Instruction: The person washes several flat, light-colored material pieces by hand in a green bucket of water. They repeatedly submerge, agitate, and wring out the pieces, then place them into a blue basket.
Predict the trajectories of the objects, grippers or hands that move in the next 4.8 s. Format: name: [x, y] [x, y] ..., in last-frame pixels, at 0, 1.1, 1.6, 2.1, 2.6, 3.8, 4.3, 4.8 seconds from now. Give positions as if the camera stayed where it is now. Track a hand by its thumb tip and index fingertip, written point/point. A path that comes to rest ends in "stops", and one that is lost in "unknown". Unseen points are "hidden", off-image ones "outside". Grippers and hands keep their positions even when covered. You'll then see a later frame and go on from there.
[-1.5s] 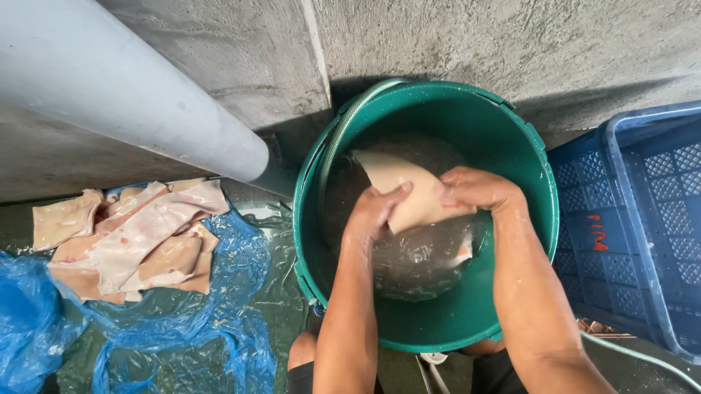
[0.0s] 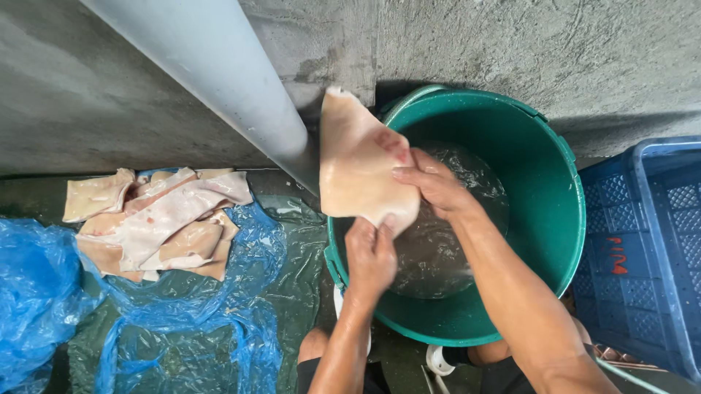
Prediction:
pale pork skin piece with red stamp: [364, 162] [353, 162] [353, 162] [353, 162] [353, 162] [353, 162] [351, 184] [349, 179]
tan pork skin piece: hidden [411, 217] [437, 226] [425, 235] [415, 200] [458, 198] [444, 189] [433, 206]
left hand: [388, 216]/[389, 205] [403, 204]/[388, 193] [387, 187]/[415, 191] [418, 219]/[410, 234] [388, 193]/[407, 203] [445, 213]/[429, 170] [443, 218]/[437, 209] [445, 213]/[431, 213]
right hand: [394, 172]/[387, 152] [429, 210]/[427, 204] [460, 242]/[453, 239] [421, 215]/[417, 217] [416, 188]/[414, 180] [469, 183]/[480, 182] [361, 175]/[335, 151] [368, 164]/[363, 157]

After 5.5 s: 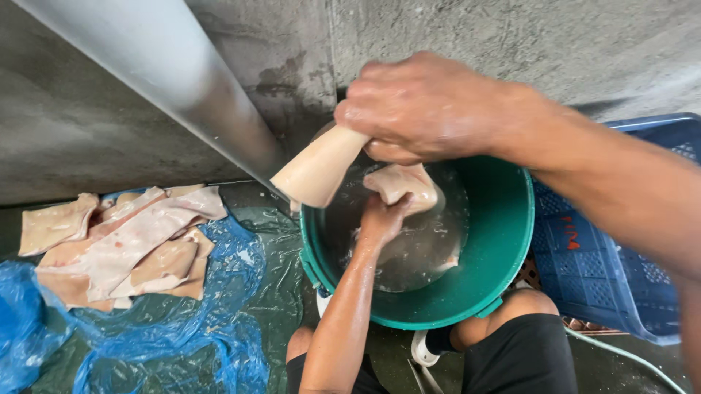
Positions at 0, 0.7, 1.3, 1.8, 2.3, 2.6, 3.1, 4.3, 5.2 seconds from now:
pale pork skin piece with red stamp: [324, 164] [426, 190] [490, 211] outside outside [654, 297] [592, 252] [618, 258] [618, 258]
tan pork skin piece: [403, 186] [393, 171] [456, 166] [673, 220] outside [670, 269] [585, 205] [617, 227] [617, 227]
left hand: [411, 197]/[403, 188] [393, 202]/[396, 183] [443, 222]/[465, 175] [630, 291]/[654, 264] outside [643, 293]/[640, 264] [579, 288]/[590, 235] [465, 232]/[467, 203] [335, 204]/[306, 206]
right hand: [376, 143]/[363, 122] [465, 186]/[453, 174] [553, 225]/[548, 220] outside outside outside [640, 281]/[662, 253] [481, 224]/[480, 199] [388, 233]/[396, 213]

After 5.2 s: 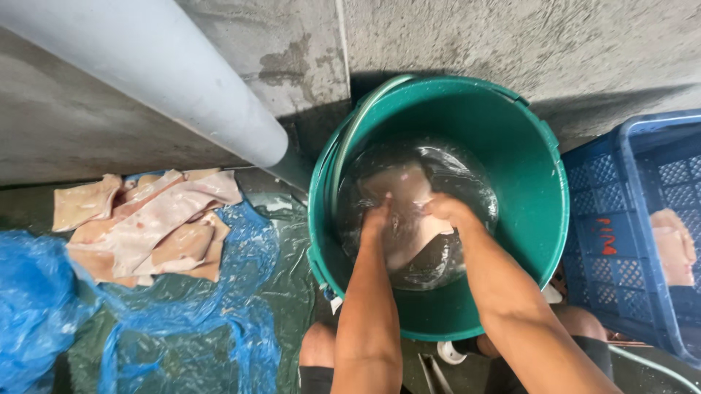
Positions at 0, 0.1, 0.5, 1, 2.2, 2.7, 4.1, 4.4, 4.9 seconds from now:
pale pork skin piece with pink marks: [407, 210] [419, 229] [419, 223] [412, 230] [409, 215] [408, 202] [417, 207] [413, 208] [408, 194]
left hand: [366, 188]/[336, 189] [374, 189]/[376, 204] [388, 199]/[371, 207] [412, 224]/[395, 227] [389, 211]/[387, 217] [382, 220]/[377, 225] [409, 225]/[407, 225] [402, 234]/[391, 228] [412, 208]/[414, 200]
right hand: [419, 219]/[428, 199] [411, 217]/[415, 203] [437, 202]/[447, 193] [424, 210]/[421, 208] [440, 186]/[437, 182] [431, 183]/[430, 175] [396, 219]/[392, 206] [425, 231]/[432, 221] [438, 194]/[423, 167]

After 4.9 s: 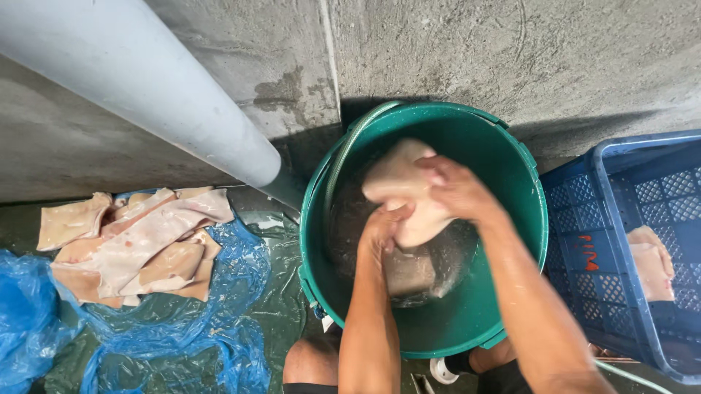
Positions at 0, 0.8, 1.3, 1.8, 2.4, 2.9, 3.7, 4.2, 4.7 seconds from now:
pale pork skin piece with pink marks: [407, 192] [301, 174] [294, 183] [313, 192] [313, 203] stops
long tan pork skin piece: [410, 271] [410, 271] [410, 271] [410, 271] [396, 221] [398, 216] [381, 205] [375, 201] [404, 220]
left hand: [412, 205]/[413, 198] [328, 198]/[332, 188] [300, 210]/[292, 199] [319, 223]/[281, 206] [368, 199]/[372, 220] [397, 243]/[375, 242] [358, 188]/[374, 197] [377, 211]/[389, 217] [413, 235]/[404, 207]
right hand: [437, 190]/[422, 165] [348, 122]/[326, 99] [327, 164]/[320, 132] [417, 171]/[440, 161] [406, 209]/[398, 198] [412, 222]/[438, 219] [399, 209]/[392, 207] [386, 206]/[383, 215] [415, 191]/[405, 185]

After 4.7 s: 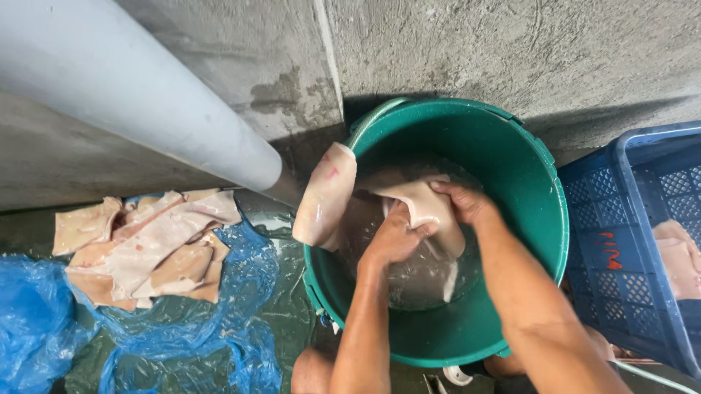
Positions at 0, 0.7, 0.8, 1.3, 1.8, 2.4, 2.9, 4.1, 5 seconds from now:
pale pork skin piece with pink marks: [325, 195] [325, 195] [325, 195] [336, 203] [336, 203] [462, 278] [466, 268] [563, 279] outside
long tan pork skin piece: [425, 208] [451, 221] [446, 210] [402, 226] [405, 227] [386, 215] [410, 215] [554, 252] outside
left hand: [432, 227]/[422, 199] [449, 249]/[425, 197] [439, 222]/[430, 202] [425, 221]/[417, 210] [428, 222]/[420, 209] [402, 215]/[400, 209] [409, 226]/[406, 209] [514, 290]/[517, 238] [690, 287]/outside
right hand: [432, 184]/[421, 179] [476, 213]/[469, 198] [455, 196]/[457, 178] [338, 192]/[337, 192] [338, 193]/[339, 192] [514, 232]/[512, 227] [512, 246]/[512, 241] [599, 303]/[602, 282] outside

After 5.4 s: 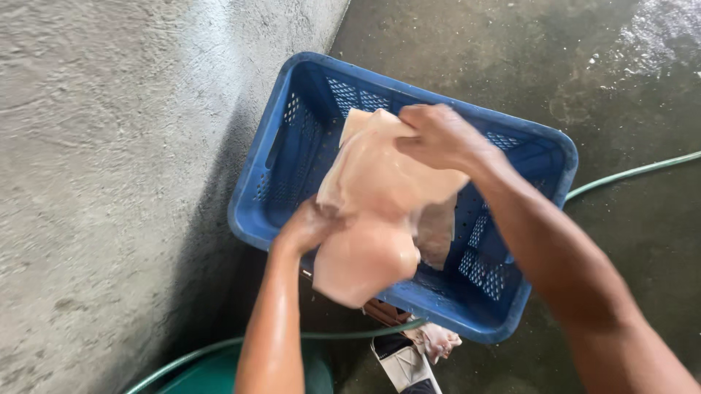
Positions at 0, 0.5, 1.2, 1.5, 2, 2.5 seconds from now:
pale pork skin piece with pink marks: [375, 202] [369, 195] [384, 175] [369, 165] stops
long tan pork skin piece: [355, 137] [337, 180] [325, 168] stops
left hand: [349, 223]/[340, 206] [370, 208]/[339, 159] [389, 200]/[348, 148] [375, 193]/[332, 147] [208, 358]/[142, 340] outside
right hand: [401, 143]/[415, 133] [385, 192]/[373, 183] [402, 151]/[389, 122] [375, 162]/[370, 127] [199, 357]/[180, 337] [238, 346]/[230, 304]

